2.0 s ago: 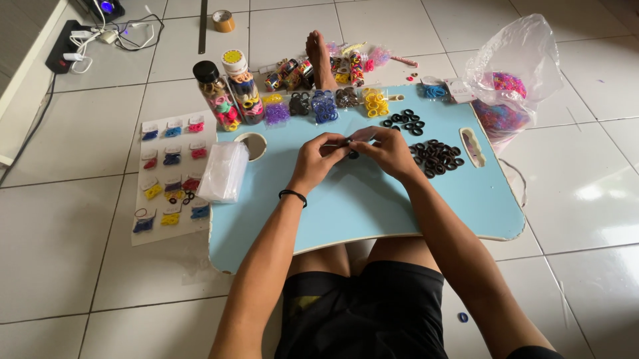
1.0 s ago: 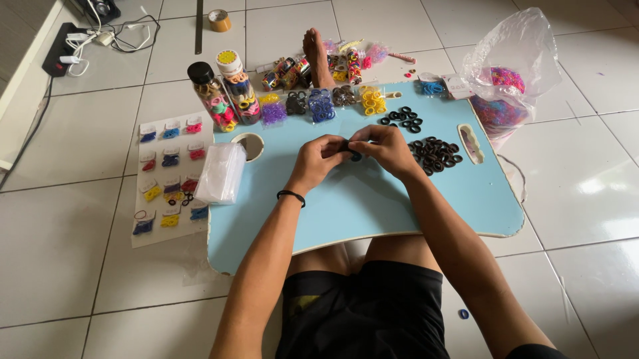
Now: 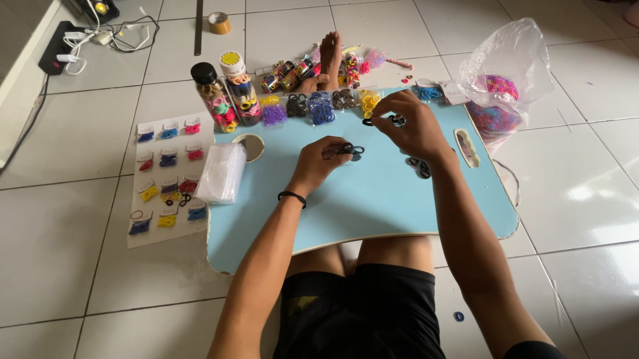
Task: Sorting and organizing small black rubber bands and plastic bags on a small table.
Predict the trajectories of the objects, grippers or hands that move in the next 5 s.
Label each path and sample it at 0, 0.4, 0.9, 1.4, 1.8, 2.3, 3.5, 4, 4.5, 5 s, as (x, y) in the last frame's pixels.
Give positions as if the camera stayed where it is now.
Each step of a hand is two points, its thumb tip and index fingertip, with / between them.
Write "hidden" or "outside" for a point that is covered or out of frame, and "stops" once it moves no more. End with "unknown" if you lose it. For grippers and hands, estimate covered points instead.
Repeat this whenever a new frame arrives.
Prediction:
black rubber band: (368, 122) (358, 150) (357, 148) hidden hidden hidden hidden hidden hidden hidden
black rubber band: hidden hidden hidden hidden hidden hidden (382, 119) (367, 139) (360, 152) hidden
right hand: (376, 121)/(371, 116) (360, 143)/(361, 138) (361, 144)/(362, 140) (349, 149)/(353, 144) (354, 147)/(352, 138) (354, 155)/(351, 143) (386, 122)/(388, 112) (367, 138)/(367, 131) (363, 154)/(360, 144) (361, 155)/(362, 144)

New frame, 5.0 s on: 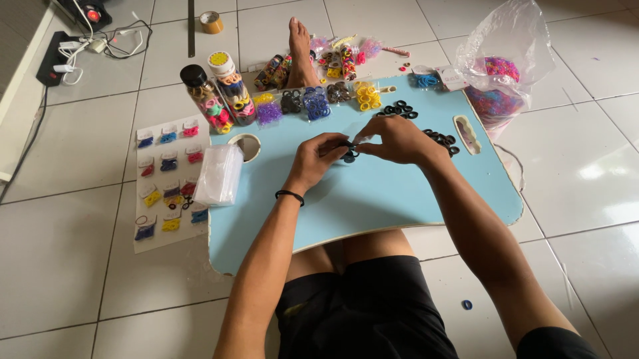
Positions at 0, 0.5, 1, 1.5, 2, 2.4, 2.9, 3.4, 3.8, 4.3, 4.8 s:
black rubber band: hidden (380, 115) (369, 111) (355, 133) (348, 136) hidden hidden hidden hidden hidden hidden
right hand: (357, 150)/(357, 138) (391, 114)/(388, 108) (373, 111)/(372, 108) (361, 120)/(359, 115) (353, 136)/(351, 128) (348, 139)/(346, 131) (349, 134)/(352, 131) (350, 145)/(358, 142) (399, 98)/(398, 98) (406, 116)/(404, 117) (369, 126)/(363, 118)

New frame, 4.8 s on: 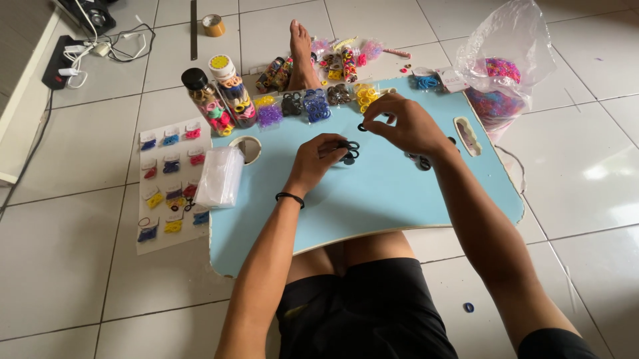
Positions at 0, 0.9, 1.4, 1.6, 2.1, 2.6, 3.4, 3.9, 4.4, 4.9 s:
black rubber band: (362, 127) (351, 145) hidden hidden hidden hidden hidden hidden hidden hidden
black rubber band: hidden hidden hidden hidden hidden (414, 114) (347, 137) hidden hidden hidden
left hand: (347, 151)/(345, 139) (345, 150)/(343, 138) (346, 151)/(344, 138) (346, 151)/(344, 138) (346, 150)/(343, 139) (339, 148)/(336, 139) (343, 151)/(339, 139) (345, 151)/(341, 139) (345, 149)/(341, 141) (338, 142)/(337, 139)
right hand: (368, 128)/(363, 120) (354, 142)/(351, 135) (353, 148)/(354, 144) (360, 144)/(360, 139) (365, 125)/(358, 120) (413, 120)/(415, 115) (349, 126)/(347, 122) (343, 147)/(344, 143) (346, 134)/(349, 121) (349, 139)/(351, 136)

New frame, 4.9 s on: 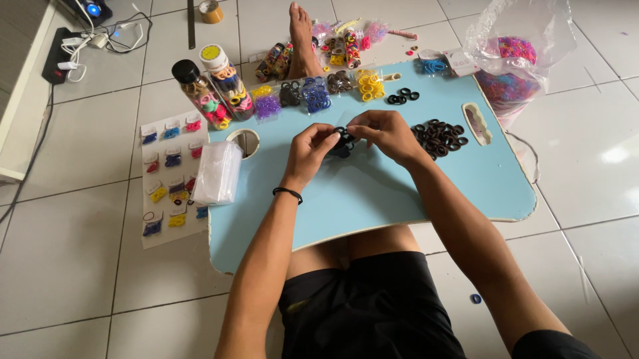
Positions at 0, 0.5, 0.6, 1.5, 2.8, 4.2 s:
left hand: (338, 134)/(336, 131) (339, 136)/(339, 133) (337, 134)/(338, 131) (337, 134)/(335, 130) (328, 125)/(320, 118) (330, 133)/(330, 130)

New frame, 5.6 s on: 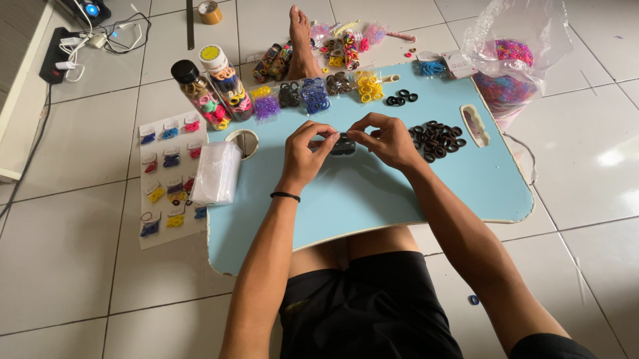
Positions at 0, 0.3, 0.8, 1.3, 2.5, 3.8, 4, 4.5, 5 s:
small clear plastic bag of black rubber bands: (342, 146) (345, 146) (339, 143) (341, 146) (338, 130) (299, 108) (290, 98) (297, 103) (305, 96)
left hand: (336, 134)/(335, 131) (336, 135)/(336, 135) (330, 132)/(330, 133) (332, 130)/(332, 133) (333, 126)/(337, 125) (295, 111)/(284, 106) (284, 98)/(271, 93) (286, 102)/(278, 94) (329, 103)/(306, 65)
right hand: (351, 135)/(351, 131) (350, 137)/(350, 133) (354, 130)/(357, 119) (352, 137)/(354, 133) (342, 133)/(343, 122) (348, 125)/(352, 108) (349, 127)/(351, 111) (356, 125)/(356, 112) (354, 127)/(355, 115)

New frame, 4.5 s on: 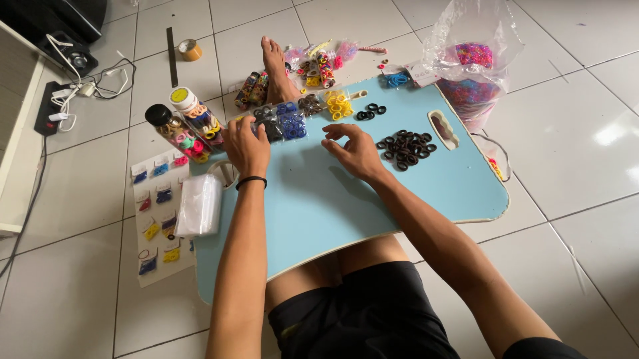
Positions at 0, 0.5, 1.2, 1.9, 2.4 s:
left hand: (261, 127)/(252, 121) (299, 125)/(274, 91) (289, 117)/(271, 97) (275, 160)/(293, 157) (264, 225)/(267, 207)
right hand: (325, 142)/(324, 130) (324, 145)/(325, 133) (323, 143)/(325, 133) (343, 155)/(338, 157) (343, 140)/(336, 134)

